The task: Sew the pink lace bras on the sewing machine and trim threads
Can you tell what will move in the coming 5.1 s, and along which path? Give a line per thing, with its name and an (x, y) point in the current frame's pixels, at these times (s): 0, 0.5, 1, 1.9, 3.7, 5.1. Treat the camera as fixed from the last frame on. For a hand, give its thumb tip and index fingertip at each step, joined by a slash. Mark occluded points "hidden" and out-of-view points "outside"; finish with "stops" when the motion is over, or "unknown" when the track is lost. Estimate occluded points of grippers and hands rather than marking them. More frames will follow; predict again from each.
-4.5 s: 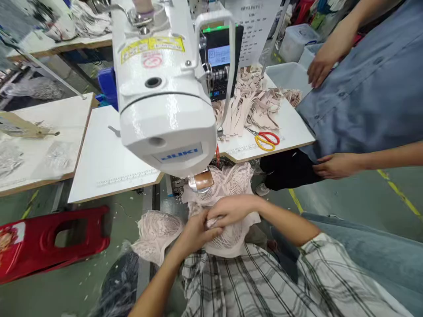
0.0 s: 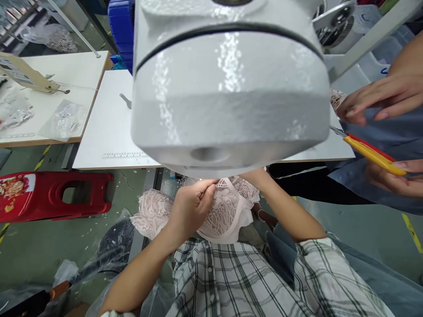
pink lace bra: (223, 211) (223, 211) (225, 208) (224, 203) (227, 199) (222, 198)
left hand: (212, 185)/(219, 180) (212, 185)/(219, 180) (208, 189)/(214, 182) (203, 191)/(207, 182) (216, 194)/(212, 179) (206, 183)/(200, 181)

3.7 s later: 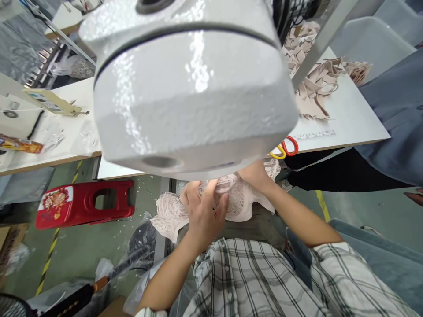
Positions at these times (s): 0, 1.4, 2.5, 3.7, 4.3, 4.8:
pink lace bra: (235, 198) (230, 197) (203, 205) (198, 206) (199, 217) (178, 219)
pink bra strap: hidden hidden (141, 206) (205, 194) (232, 194) (264, 194)
left hand: (223, 193)/(217, 178) (212, 184)/(207, 181) (85, 197)/(90, 200) (206, 208)/(218, 204) (217, 230)/(213, 235) (171, 193)/(170, 204)
right hand: (226, 149)/(223, 146) (239, 182)/(238, 180) (240, 193)/(248, 184) (210, 205)/(212, 205) (214, 229)/(213, 223) (292, 172)/(293, 175)

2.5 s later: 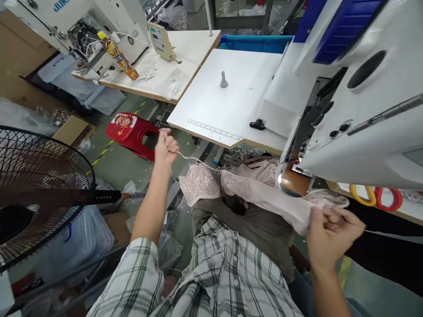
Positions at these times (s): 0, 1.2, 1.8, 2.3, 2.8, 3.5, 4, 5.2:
pink lace bra: (264, 194) (255, 192) (256, 201) (248, 191) (249, 192) (256, 194) (259, 191) (275, 192)
pink bra strap: (197, 160) (268, 185) (309, 203) (365, 227) (268, 196) (281, 211) (284, 210) (306, 215)
left hand: (166, 129)/(170, 132) (269, 198)/(273, 201) (279, 224)/(261, 224) (244, 166)/(235, 173) (268, 197)/(260, 198) (271, 210)/(269, 207) (274, 205)/(270, 203) (295, 211)/(284, 210)
right hand: (311, 206)/(322, 204) (269, 197)/(269, 199) (266, 220)/(265, 215) outside (270, 204)/(263, 202) (274, 211)/(273, 213) (276, 208)/(273, 210) (292, 212)/(286, 212)

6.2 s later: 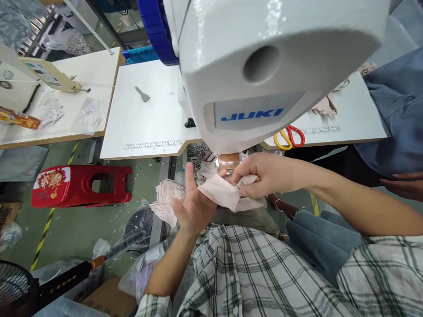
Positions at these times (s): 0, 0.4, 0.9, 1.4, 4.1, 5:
pink lace bra: (221, 191) (210, 166) (209, 164) (211, 166) (212, 167) (233, 187)
pink bra strap: (246, 181) (239, 160) (248, 161) (247, 157) hidden (251, 163)
left hand: (176, 204)/(194, 162) (223, 187)/(230, 170) (225, 182)/(233, 165) (227, 180)/(237, 162) (232, 176)/(233, 156) (258, 219)/(245, 188)
right hand: (240, 187)/(236, 189) (240, 163)/(252, 162) (237, 160)/(233, 161) (240, 158)/(235, 160) unknown

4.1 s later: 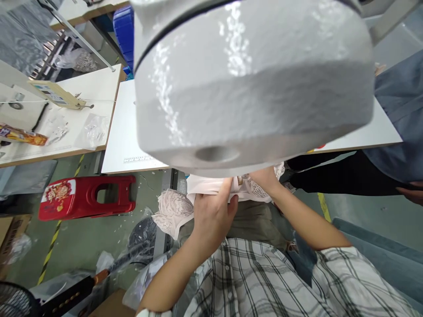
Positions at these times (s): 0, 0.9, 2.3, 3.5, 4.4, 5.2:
pink lace bra: (208, 185) (231, 206) (217, 204) hidden (192, 213) (191, 211)
pink bra strap: hidden (248, 181) (225, 203) hidden hidden hidden
red and yellow scissors: (290, 153) (290, 153) (290, 153) (319, 178) (191, 233) (193, 230)
left hand: (230, 193)/(230, 173) (259, 240)/(243, 209) (218, 204)/(221, 214) unknown

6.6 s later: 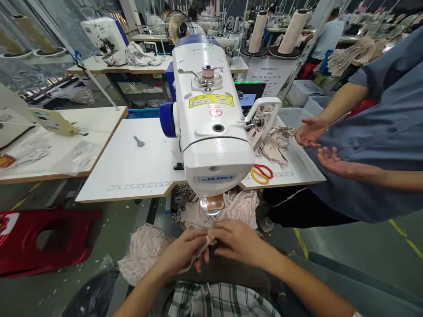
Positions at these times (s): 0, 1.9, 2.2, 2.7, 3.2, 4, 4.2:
pink lace bra: (205, 240) (194, 208) stops
left hand: (214, 236)/(211, 246) (214, 220)/(213, 199) (214, 219)/(213, 199) (214, 218)/(214, 200) (210, 218)/(211, 200) (213, 217)/(215, 200) (215, 218)/(212, 196)

